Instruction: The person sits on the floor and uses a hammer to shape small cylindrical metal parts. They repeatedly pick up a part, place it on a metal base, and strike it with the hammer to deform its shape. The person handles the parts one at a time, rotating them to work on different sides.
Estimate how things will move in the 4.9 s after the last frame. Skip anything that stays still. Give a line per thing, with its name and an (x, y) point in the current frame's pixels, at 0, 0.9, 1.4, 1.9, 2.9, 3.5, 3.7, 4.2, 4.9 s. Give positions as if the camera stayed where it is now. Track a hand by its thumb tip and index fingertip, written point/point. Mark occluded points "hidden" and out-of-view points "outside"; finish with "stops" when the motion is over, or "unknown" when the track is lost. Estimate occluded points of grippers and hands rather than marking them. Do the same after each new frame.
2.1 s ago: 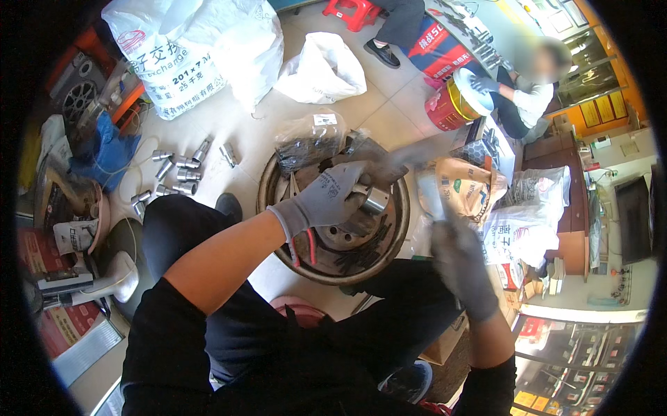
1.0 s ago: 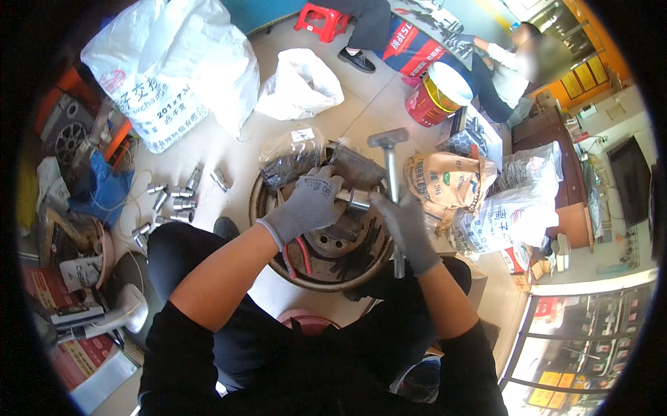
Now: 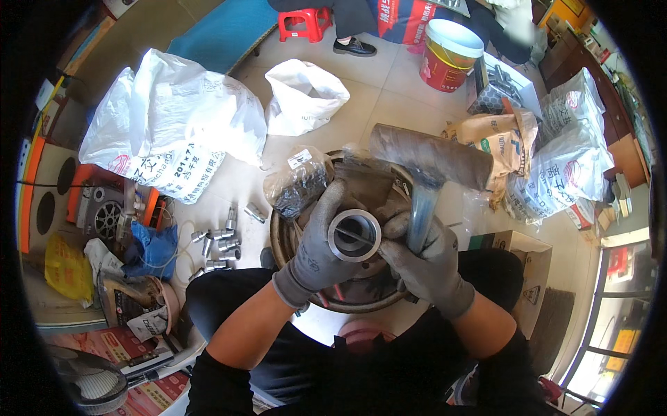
steel-handled hammer: (422, 206) (376, 242) (350, 261) stops
stepped steel cylinder: (354, 235) (286, 185) (291, 178) (286, 177) (295, 179) (317, 184) (316, 183) (337, 181) (340, 219)
small flat metal tab: hidden hidden hidden hidden hidden (389, 198) (369, 211) (353, 210) hidden
left hand: (376, 253)/(347, 183) (313, 199)/(292, 165) (318, 195)/(302, 166) (315, 194)/(299, 167) (321, 195)/(308, 168) (340, 212)/(332, 167) (341, 213)/(335, 173) (362, 220)/(335, 164) (364, 234)/(338, 196)
right hand: (381, 247)/(386, 241) (359, 254)/(366, 281) (410, 194)/(408, 182) (409, 200)/(405, 185) (411, 198)/(406, 188) (398, 208)/(379, 193) (383, 216)/(371, 202) (365, 225)/(364, 213) (355, 247)/(365, 236)

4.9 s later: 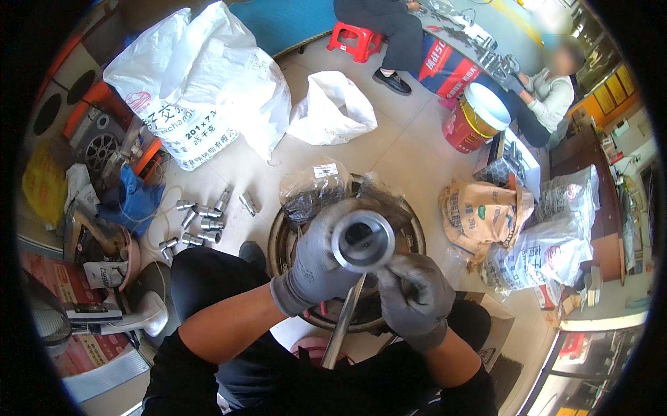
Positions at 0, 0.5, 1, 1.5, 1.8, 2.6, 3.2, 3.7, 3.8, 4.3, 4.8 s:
steel-handled hammer: (353, 295) (353, 295) (353, 295) (353, 295) (353, 295) (353, 295) (382, 263) (435, 296) (400, 267) (388, 325) (391, 332)
stepped steel cylinder: (363, 241) (376, 254) (372, 251) (374, 249) (376, 250) (357, 202) (343, 196) (352, 193) (345, 191) (333, 266) (349, 276)
left hand: (379, 261)/(368, 220) (382, 278)/(372, 220) (379, 274)/(365, 216) (381, 270)/(373, 217) (381, 272)/(372, 213) (353, 222)/(349, 169) (322, 179)/(354, 189) (330, 182)/(361, 185) (330, 184)/(357, 177) (305, 209)/(346, 227) (330, 268)/(349, 216)
right hand: (377, 271)/(392, 264) (371, 280)/(383, 267) (368, 277)/(380, 263) (367, 281)/(373, 271) (370, 284)/(376, 276) (450, 219)/(446, 223) (362, 284)/(359, 281) (397, 310)/(402, 297) (387, 295)/(396, 282) (362, 328)/(381, 295) (367, 324)/(385, 300)

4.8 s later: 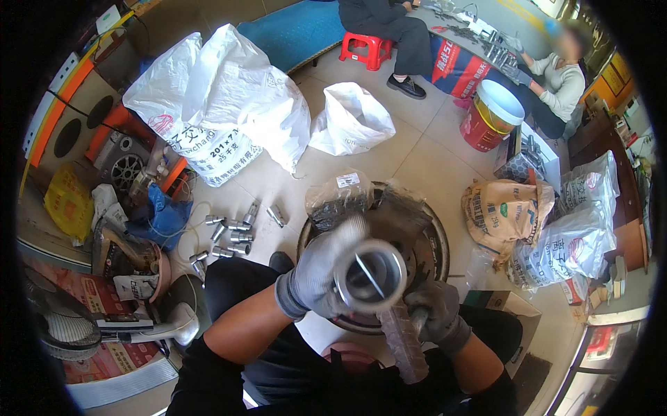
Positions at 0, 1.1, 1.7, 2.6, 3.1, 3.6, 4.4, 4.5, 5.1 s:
steel-handled hammer: (411, 328) (432, 308) (417, 274) (397, 293) stops
stepped steel cylinder: (370, 276) (366, 284) (363, 213) (360, 218) (364, 219) (367, 216) (386, 228) (386, 228) (370, 268)
small flat metal tab: hidden hidden hidden hidden hidden (419, 242) (401, 246) (401, 245) hidden
left hand: (352, 269)/(369, 221) (343, 253)/(373, 247) (337, 208)/(373, 210) (341, 198)/(367, 204) (341, 196)/(371, 202) (364, 225)/(376, 207) (373, 251)/(391, 216) (379, 254)/(391, 214) (385, 285)/(376, 220)
right hand: (391, 324)/(408, 299) (401, 311)/(397, 291) (390, 278)/(372, 294) (435, 243)/(439, 240) (446, 241)/(449, 240) (430, 242)/(416, 233) (411, 257)/(408, 243) (408, 260)/(406, 246) (392, 305)/(401, 291)

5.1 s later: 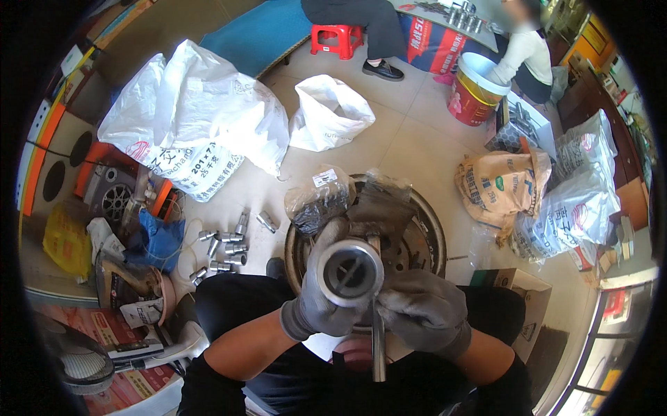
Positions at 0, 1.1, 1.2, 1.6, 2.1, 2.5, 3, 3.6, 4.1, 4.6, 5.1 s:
steel-handled hammer: (378, 310) (378, 310) (378, 310) (378, 310) (390, 273) (452, 387) (388, 279) (393, 277) (467, 348) (386, 285) (458, 338)
stepped steel cylinder: (350, 272) (367, 300) (364, 297) (352, 250) (347, 208) (351, 200) (345, 195) (360, 195) stops
left hand: (370, 288)/(350, 220) (381, 307)/(382, 255) (385, 315)/(375, 243) (373, 288)/(341, 210) (350, 228)/(321, 174) (355, 225)/(329, 175) (355, 221)/(329, 173) (363, 225)/(336, 175) (366, 225)/(332, 173) (370, 228)/(336, 174) (370, 226)/(338, 174)
right hand: (377, 310)/(383, 297) (377, 320)/(383, 304) (378, 318)/(382, 303) (415, 270)/(400, 266) (390, 292)/(374, 293) (395, 348)/(397, 322) (421, 314)/(426, 311) (412, 320)/(419, 300) (441, 313)/(432, 312) (407, 321)/(421, 303) (429, 321)/(430, 310)

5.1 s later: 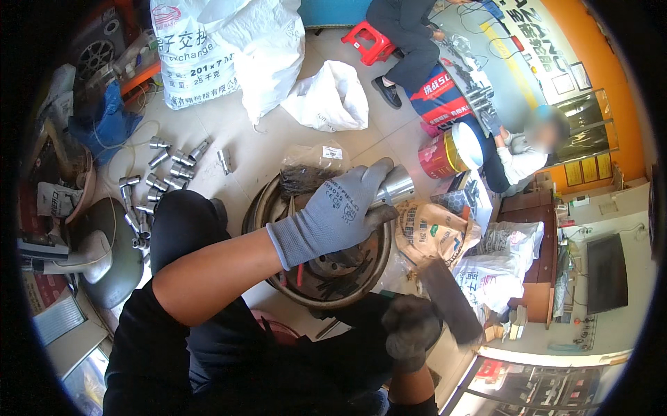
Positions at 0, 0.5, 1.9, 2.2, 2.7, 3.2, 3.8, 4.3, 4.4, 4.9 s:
steel-handled hammer: (440, 310) (394, 255) (432, 213) (446, 212) (467, 216) (394, 261) (380, 241) (438, 209) (448, 193) (395, 183)
stepped steel cylinder: (393, 187) (391, 187) (386, 220) (386, 216) (431, 213) (378, 252) (369, 230) (418, 193) (424, 180) hidden
left hand: (386, 211)/(386, 161) (380, 213)/(386, 164) (376, 244)/(384, 199) (364, 239)/(369, 205) (355, 194)/(357, 170) (342, 195)/(344, 174) (320, 194)/(331, 176) (336, 212)/(339, 184) (340, 214)/(344, 184) (354, 192)/(348, 161)
right hand: (398, 301)/(390, 295) (386, 289)/(382, 291) (400, 231)/(404, 215) (405, 221)/(410, 207) (441, 221)/(438, 220) (392, 248)/(383, 255) (382, 228)/(372, 234) (431, 200)/(424, 202) (433, 184)/(432, 189) (393, 188)/(398, 190)

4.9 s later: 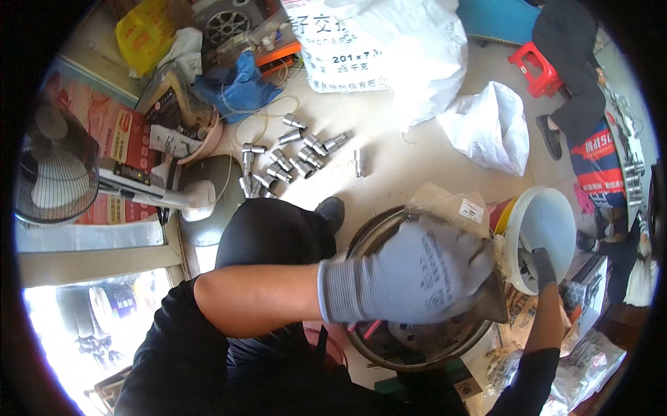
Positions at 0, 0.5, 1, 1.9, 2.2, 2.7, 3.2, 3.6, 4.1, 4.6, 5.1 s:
steel-handled hammer: (527, 253) (539, 280) (518, 371) (469, 342) (467, 327) (479, 332) (526, 333) (518, 323) (519, 369) (511, 367) (510, 374)
stepped steel cylinder: (360, 162) (360, 162) (357, 164) (473, 290) (462, 300) (472, 306) (473, 317) (475, 318) (469, 311) (467, 307) (471, 318)
left hand: (467, 287)/(480, 243) (322, 139)/(321, 134) (364, 171)/(353, 160) (448, 283)/(484, 274) (444, 295)/(471, 278) (456, 316)/(489, 300) (461, 323)/(487, 309) (475, 322)/(484, 312) (489, 315)/(491, 301) (488, 308)/(492, 297) (476, 318)/(485, 311)
right hand: (523, 257)/(527, 261) (536, 283)/(539, 293) (513, 381)/(501, 381) (459, 336)/(460, 342) (453, 323)/(462, 329) (467, 333)/(470, 334) (502, 328)/(505, 327) (496, 322)/(496, 325) (500, 361)/(502, 359) (494, 363)/(499, 356) (487, 398)/(506, 387)

